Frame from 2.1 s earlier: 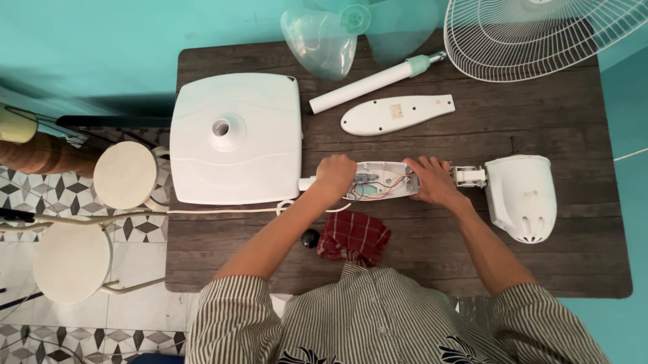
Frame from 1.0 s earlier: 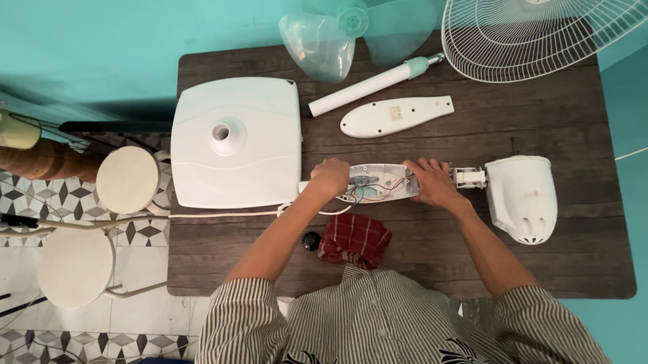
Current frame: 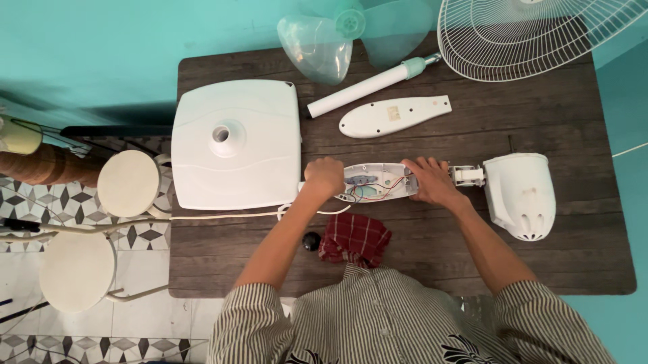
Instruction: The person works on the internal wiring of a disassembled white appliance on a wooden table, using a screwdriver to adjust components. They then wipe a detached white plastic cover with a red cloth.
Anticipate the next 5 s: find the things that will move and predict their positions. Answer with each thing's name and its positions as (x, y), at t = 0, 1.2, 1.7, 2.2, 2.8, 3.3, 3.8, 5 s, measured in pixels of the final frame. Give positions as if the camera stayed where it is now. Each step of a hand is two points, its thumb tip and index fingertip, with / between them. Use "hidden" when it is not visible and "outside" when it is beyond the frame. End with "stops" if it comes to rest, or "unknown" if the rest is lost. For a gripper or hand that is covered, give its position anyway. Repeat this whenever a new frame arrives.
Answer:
left hand: (338, 186)/(335, 176) (366, 185)/(363, 179) (371, 178)/(372, 174) (375, 179)/(374, 176) (379, 169)/(379, 169) (376, 174)/(376, 174) (380, 181)/(376, 166) (371, 173)/(375, 171)

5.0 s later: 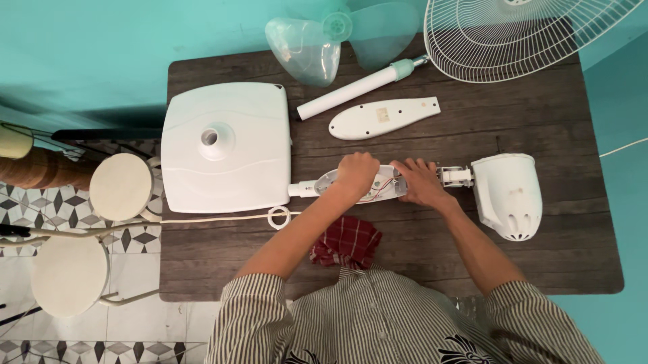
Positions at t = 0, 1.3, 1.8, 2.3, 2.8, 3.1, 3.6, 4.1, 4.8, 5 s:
green-handled screwdriver: hidden hidden hidden hidden hidden hidden (372, 187) (399, 229) (409, 227) (408, 226)
left hand: (364, 175)/(368, 172) (367, 175)/(369, 172) (371, 175)/(370, 176) (367, 179)/(366, 180) (362, 177)/(362, 175) (365, 176)/(363, 174) (365, 197)/(357, 186) (383, 241)/(384, 226) (386, 243)/(394, 227) (391, 238)/(391, 222)

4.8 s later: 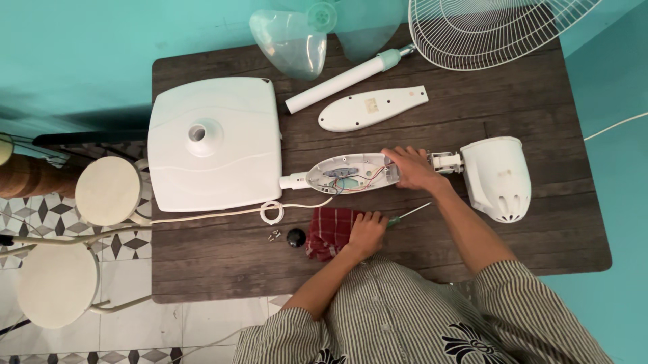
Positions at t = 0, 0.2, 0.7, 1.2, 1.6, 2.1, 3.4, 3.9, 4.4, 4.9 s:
white power cord: (213, 215) (213, 215) (213, 215) (213, 215) (213, 215) (213, 215) (213, 215) (207, 219) (204, 222) (204, 226)
left hand: (378, 236)/(385, 219) (382, 230)/(382, 214) (345, 203)/(325, 166) (342, 199)/(330, 157) (343, 197)/(333, 157) (342, 197)/(332, 157) (285, 216)/(282, 205) (282, 215)/(281, 208) (281, 213)/(278, 210) (298, 210)/(296, 207)
right hand: (400, 186)/(384, 152) (400, 185)/(384, 153) (394, 183)/(382, 153) (400, 181)/(384, 153) (400, 182)/(383, 154) (377, 197)/(368, 147) (384, 194)/(373, 153) stops

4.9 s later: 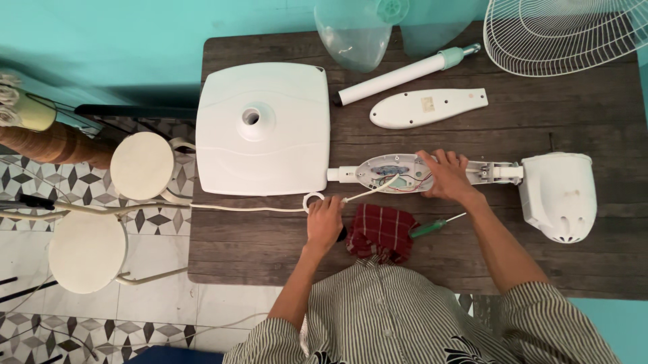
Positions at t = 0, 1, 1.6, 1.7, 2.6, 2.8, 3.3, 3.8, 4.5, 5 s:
left hand: (341, 204)/(339, 201) (367, 194)/(366, 191) (367, 189)/(362, 188) (367, 188)/(362, 188) (365, 187)/(360, 192) (364, 186)/(361, 191) (363, 186)/(361, 190) (364, 187)/(361, 191) (364, 187)/(361, 189) (366, 174)/(362, 166)
right hand: (426, 198)/(419, 154) (424, 194)/(417, 146) (423, 193)/(408, 168) (422, 193)/(409, 169) (420, 193)/(404, 168) stops

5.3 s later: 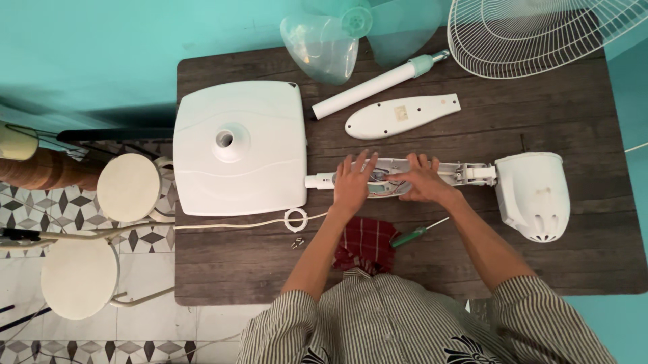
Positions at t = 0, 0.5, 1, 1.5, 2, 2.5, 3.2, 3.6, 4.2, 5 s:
left hand: (363, 177)/(375, 153) (371, 180)/(364, 173) (366, 183)/(359, 180) (364, 181)/(353, 177) (364, 181)/(348, 168) (365, 181)/(361, 172) (364, 182)/(356, 180) (360, 184)/(354, 181) (358, 185)/(356, 184) (359, 183)/(352, 178)

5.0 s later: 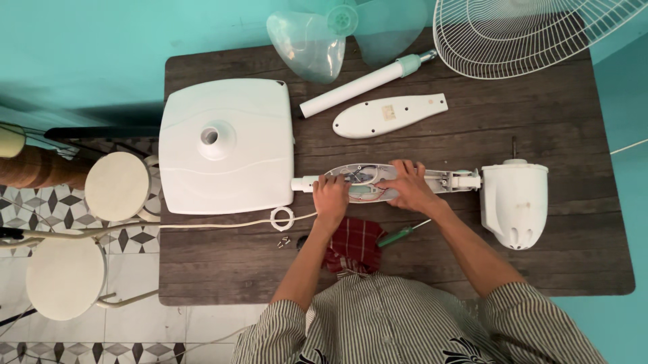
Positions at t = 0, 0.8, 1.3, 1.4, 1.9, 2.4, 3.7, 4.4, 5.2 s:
white fan motor and switch housing: (394, 182) (393, 183) (393, 183) (395, 183) (398, 183) (399, 181) (407, 187) (407, 184) (400, 189)
oblong white plastic cover: (388, 115) (388, 115) (388, 115) (388, 115) (388, 115) (388, 115) (388, 115) (396, 119) (406, 126)
left hand: (349, 185)/(342, 180) (367, 209)/(368, 164) (366, 203)/(367, 165) (366, 201)/(366, 165) (364, 202)/(364, 166) (362, 203)/(363, 163) (377, 154)/(368, 113) (372, 155)/(358, 112) (387, 171)/(356, 136)
right hand: (393, 203)/(378, 186) (391, 203)/(381, 182) (397, 207)/(384, 168) (407, 203)/(396, 165) (436, 195)/(427, 169) (434, 194)/(427, 165) (399, 204)/(417, 166) (399, 203)/(416, 167) (412, 180)/(424, 162)

